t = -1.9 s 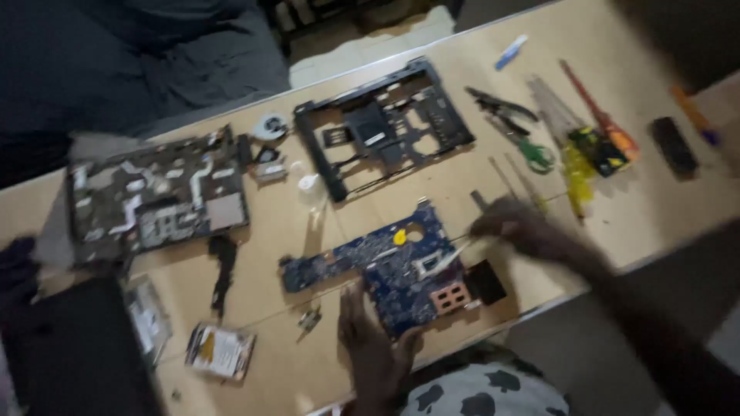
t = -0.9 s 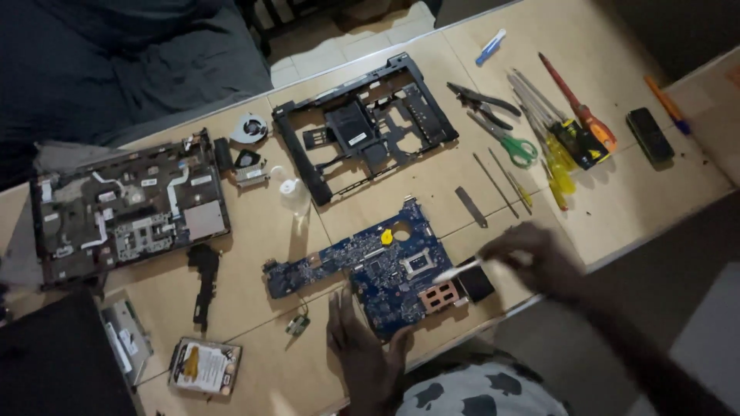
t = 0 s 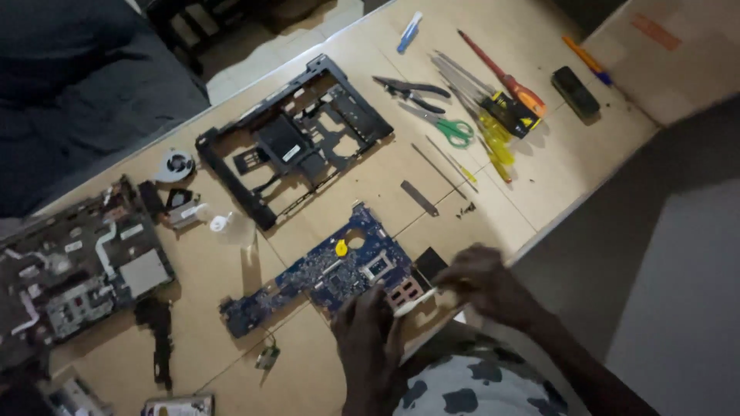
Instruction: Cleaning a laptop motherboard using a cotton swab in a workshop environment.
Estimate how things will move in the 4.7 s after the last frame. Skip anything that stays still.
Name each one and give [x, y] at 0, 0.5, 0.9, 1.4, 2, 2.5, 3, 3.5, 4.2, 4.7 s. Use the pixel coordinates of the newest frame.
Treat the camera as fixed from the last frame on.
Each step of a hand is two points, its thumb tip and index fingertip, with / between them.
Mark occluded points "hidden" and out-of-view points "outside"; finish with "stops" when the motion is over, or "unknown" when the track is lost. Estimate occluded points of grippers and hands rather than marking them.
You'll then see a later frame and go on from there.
white and green toothbrush: [425, 296] [479, 273] [461, 263] [454, 277] [452, 291] [452, 285] [441, 274] [437, 264] [421, 252] [425, 260]
right hand: [440, 286]/[435, 289] [502, 265]/[492, 262] [481, 261]/[476, 252] [468, 277]/[464, 270] [475, 290]/[464, 292] [473, 286]/[468, 282] [458, 278]/[455, 270] [455, 266]/[451, 258] [450, 251]/[437, 247] [443, 258]/[439, 252]

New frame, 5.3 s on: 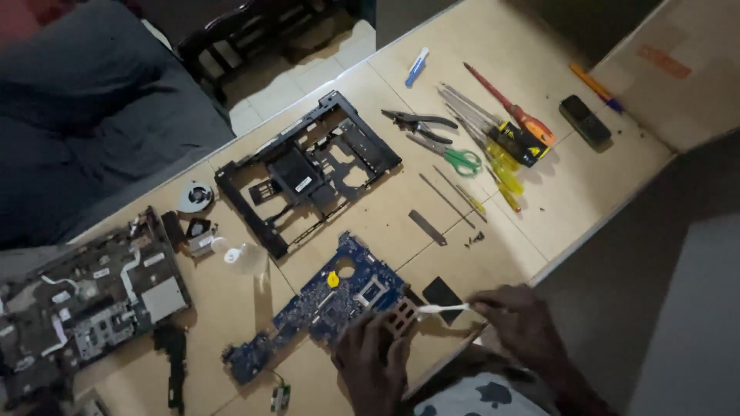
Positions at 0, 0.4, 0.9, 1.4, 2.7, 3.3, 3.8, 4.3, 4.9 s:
white and green toothbrush: [452, 307] [466, 257] [435, 284] [434, 286] [417, 305] [404, 342] [402, 324] [396, 295] [384, 339]
blue laptop motherboard: [338, 306] [340, 306] [338, 304] [339, 304] [341, 302] [346, 298] stops
left hand: [398, 336]/[390, 317] [401, 339]/[389, 316] [400, 333]/[393, 312] [399, 337]/[389, 310] [378, 361]/[327, 342] [358, 355]/[338, 350] [356, 353]/[343, 352] [333, 327]/[345, 358] [334, 329]/[339, 351]
right hand: [472, 307]/[467, 301] [496, 262]/[484, 257] [425, 310]/[429, 321] [427, 308]/[431, 312] [439, 295]/[435, 290] [423, 329]/[413, 323] [424, 318]/[421, 311] [417, 290]/[420, 282] [401, 323]/[402, 332]

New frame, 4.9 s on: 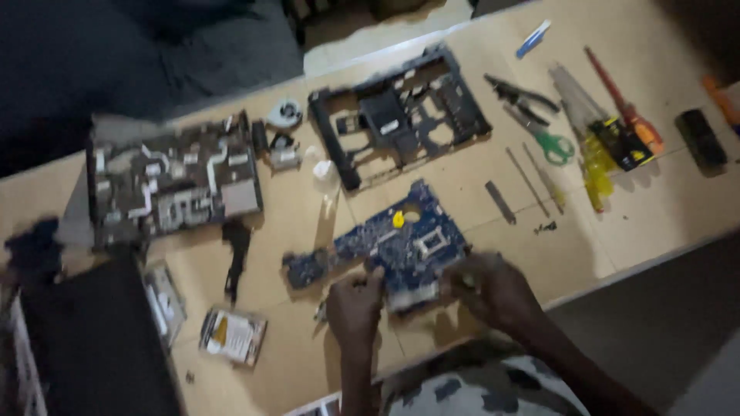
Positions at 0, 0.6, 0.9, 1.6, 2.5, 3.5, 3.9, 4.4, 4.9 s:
white and green toothbrush: [425, 294] [424, 301] [410, 268] [443, 255] [495, 237] [462, 187] [426, 209] [414, 206] [539, 177]
small clear spray bottle: [326, 177] [326, 177] [326, 177] [326, 177] [326, 177] [398, 209] [385, 198] [360, 224] [301, 208]
left hand: [380, 271]/[378, 293] [378, 271]/[379, 299] [374, 278]/[379, 286] [360, 301]/[374, 306] [350, 249]/[359, 255] [400, 212]/[387, 188] [386, 203]/[362, 208] [360, 226]/[355, 217] [311, 210]/[298, 197]
right hand: [446, 284]/[445, 292] [441, 296]/[438, 291] [433, 264]/[429, 260] [482, 261]/[485, 288] [533, 243]/[530, 268] [500, 204]/[475, 192] [462, 228]/[436, 218] [460, 225]/[437, 216] [543, 188]/[531, 176]

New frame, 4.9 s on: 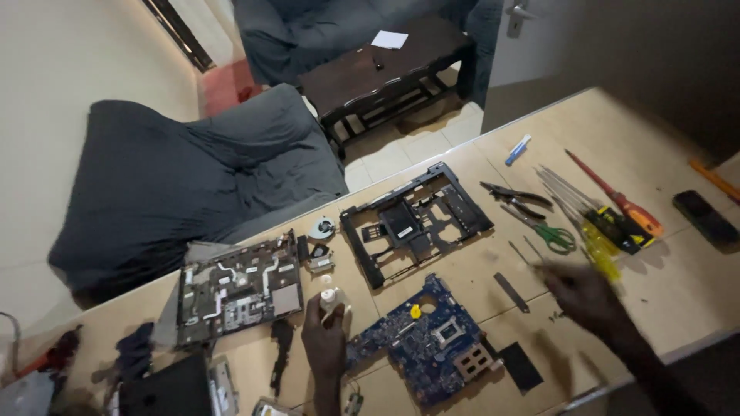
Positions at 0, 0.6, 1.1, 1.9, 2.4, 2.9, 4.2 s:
white and green toothbrush: [535, 268] [532, 281] [510, 259] [534, 257] [580, 292] [576, 278] [640, 301]
dark crumpled cloth: [134, 349] [134, 349] [134, 349] [130, 348] hidden hidden [536, 146]
small blue and white tube: [518, 150] [518, 150] [518, 150] [518, 150] [518, 150] [518, 150] [539, 110]
left hand: [341, 308]/[331, 298] [337, 318]/[313, 306] unknown
right hand: [539, 279]/[530, 268] [560, 296]/[541, 292] [547, 285]/[528, 274] [564, 281]/[548, 272] [603, 307]/[587, 300] [604, 299]/[586, 296] [671, 326]/[648, 315]

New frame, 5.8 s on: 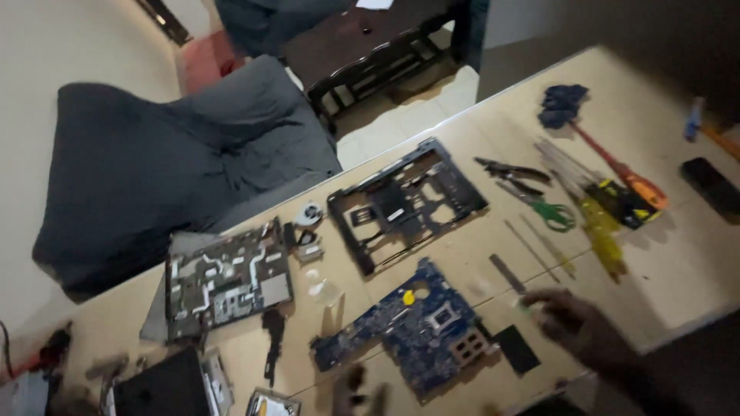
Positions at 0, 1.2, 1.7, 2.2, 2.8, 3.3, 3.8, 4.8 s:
white and green toothbrush: [509, 299] [411, 323] [381, 386] [374, 372] [368, 353] [375, 350] [345, 374] [384, 310]
blue laptop motherboard: [410, 327] [364, 350] [369, 350] [372, 345] [371, 348] [364, 354] [368, 350] [369, 350]
right hand: [536, 314]/[524, 306] [434, 346]/[432, 339] [420, 396]/[412, 391] [414, 385]/[391, 369] [398, 361]/[388, 351] [398, 363]/[391, 354] [380, 386]/[368, 372] [400, 332]/[392, 318]

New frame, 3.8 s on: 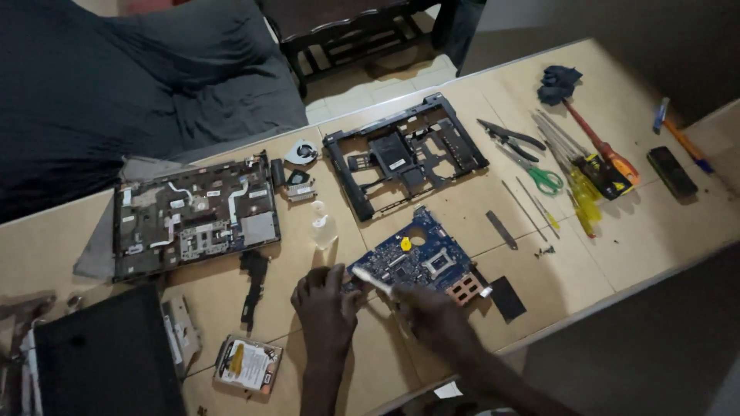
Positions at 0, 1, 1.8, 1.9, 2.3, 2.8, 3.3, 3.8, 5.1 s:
white and green toothbrush: [380, 285] [440, 235] [443, 224] [445, 222] [444, 221] [446, 217] [440, 225] [442, 218] [442, 244]
right hand: [414, 304]/[403, 289] [452, 258]/[443, 245] [460, 243]/[449, 227] [463, 239]/[454, 223] [462, 237]/[452, 221] [466, 242]/[452, 220] [459, 244]/[446, 223] [468, 245]/[452, 220] [461, 272]/[449, 247]

